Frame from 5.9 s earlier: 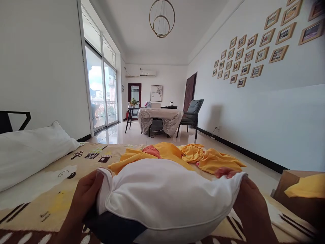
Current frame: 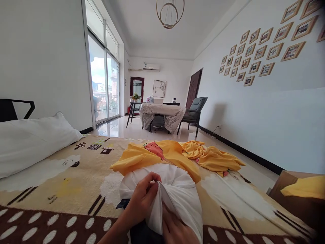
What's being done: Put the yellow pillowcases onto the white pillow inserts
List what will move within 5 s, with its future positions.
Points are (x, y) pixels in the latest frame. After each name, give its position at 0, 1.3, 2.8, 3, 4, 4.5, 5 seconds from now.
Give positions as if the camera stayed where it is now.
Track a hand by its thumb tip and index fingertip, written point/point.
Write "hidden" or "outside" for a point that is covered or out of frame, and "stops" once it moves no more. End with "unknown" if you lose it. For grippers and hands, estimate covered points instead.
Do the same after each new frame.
white pillow insert with navy label: (162, 198) (187, 231) (176, 208) (174, 206) (168, 223) (165, 227) outside
yellow pillowcase with carrot print: (155, 156) (155, 156) (155, 156) (155, 156) (153, 164) (151, 173) (150, 184)
left hand: (159, 182)/(159, 187) (211, 203)/(216, 206) unknown
right hand: (161, 221)/(156, 216) outside/(247, 240) (175, 183)/(176, 189) (174, 181)/(177, 187) (200, 211)/(198, 217) (158, 175)/(165, 179) (168, 201)/(169, 206)

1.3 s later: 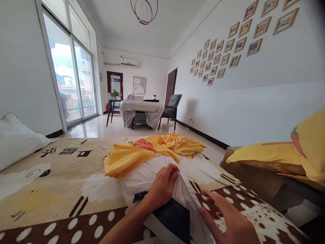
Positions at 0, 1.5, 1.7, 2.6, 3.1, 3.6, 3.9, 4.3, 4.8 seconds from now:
white pillow insert with navy label: (160, 197) (154, 186) (152, 185) (144, 191) (145, 200) (146, 213) (150, 212) (158, 206) (152, 209)
yellow pillowcase with carrot print: (140, 154) (140, 154) (140, 154) (132, 154) (131, 161) (130, 169) (127, 168) (131, 165) (130, 166)
right hand: (193, 204)/(195, 190) (153, 167)/(155, 172) (152, 166)/(155, 170) (164, 176)/(165, 182) (138, 163)/(144, 165) (148, 182)/(148, 186) (147, 175)/(144, 176) (159, 166)/(157, 169) (146, 167)/(155, 171)

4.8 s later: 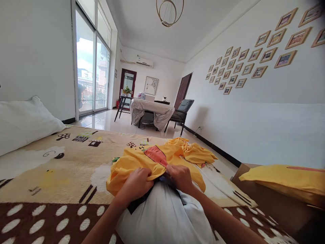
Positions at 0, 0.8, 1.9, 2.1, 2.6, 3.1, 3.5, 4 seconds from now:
white pillow insert with navy label: (165, 213) (173, 213) (189, 189) (192, 194) (206, 183) (198, 141) (164, 134) (160, 146)
yellow pillowcase with carrot print: (152, 165) (150, 164) (164, 153) (164, 154) (163, 154) (150, 131) (128, 118) (116, 123)
left hand: (149, 180)/(149, 184) (149, 175)/(151, 177) (159, 173)/(164, 166) (159, 173)/(164, 171) (163, 179)/(167, 185) (148, 176)/(152, 179) (117, 148)/(117, 149) (115, 156)/(116, 156)
right hand: (161, 168)/(168, 174) (180, 230)/(179, 197) (195, 174)/(189, 166) (194, 198)/(187, 192) (166, 185)/(168, 174) (146, 145)/(136, 143) (137, 150)/(135, 149) (145, 152)/(147, 136)

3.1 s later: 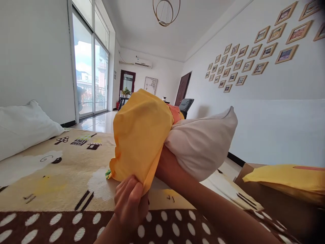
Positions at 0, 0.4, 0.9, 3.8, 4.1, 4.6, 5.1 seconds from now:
white pillow insert with navy label: (196, 144) (160, 137) (155, 151) (182, 206) (170, 203) (167, 215) (168, 218)
yellow pillowcase with carrot print: (142, 136) (123, 122) (111, 127) (203, 173) (185, 158) (196, 167) (195, 170)
left hand: (142, 184)/(146, 188) (110, 153)/(112, 154) (107, 162)/(108, 162) (150, 169)/(146, 175) (124, 164)/(119, 168) (156, 186)/(160, 185) (156, 186)/(158, 189)
right hand: (141, 149)/(131, 147) (132, 155)/(130, 154) (139, 158)/(141, 140) (140, 238)/(158, 239) (156, 193)/(162, 190) (155, 226)/(152, 215) (150, 225)/(151, 220)

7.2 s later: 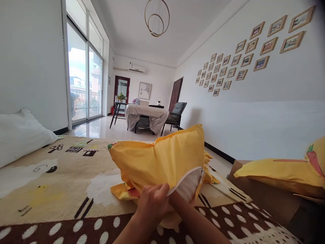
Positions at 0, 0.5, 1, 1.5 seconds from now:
white pillow insert with navy label: hidden hidden (161, 179) (160, 200)
yellow pillowcase with carrot print: (160, 163) (163, 160) (138, 156) (133, 171)
left hand: (160, 192)/(165, 198) (155, 192)/(157, 201) (128, 174)/(124, 185) (137, 200)/(124, 214)

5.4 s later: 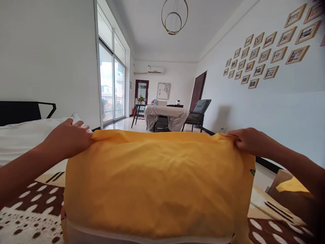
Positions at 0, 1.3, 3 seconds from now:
yellow pillowcase with carrot print: (158, 184) (167, 175) (166, 170)
left hand: (86, 140)/(82, 146) (88, 144)/(94, 144) (103, 145)/(97, 147)
right hand: (238, 142)/(237, 144) (243, 150)/(243, 149) (243, 144)/(246, 144)

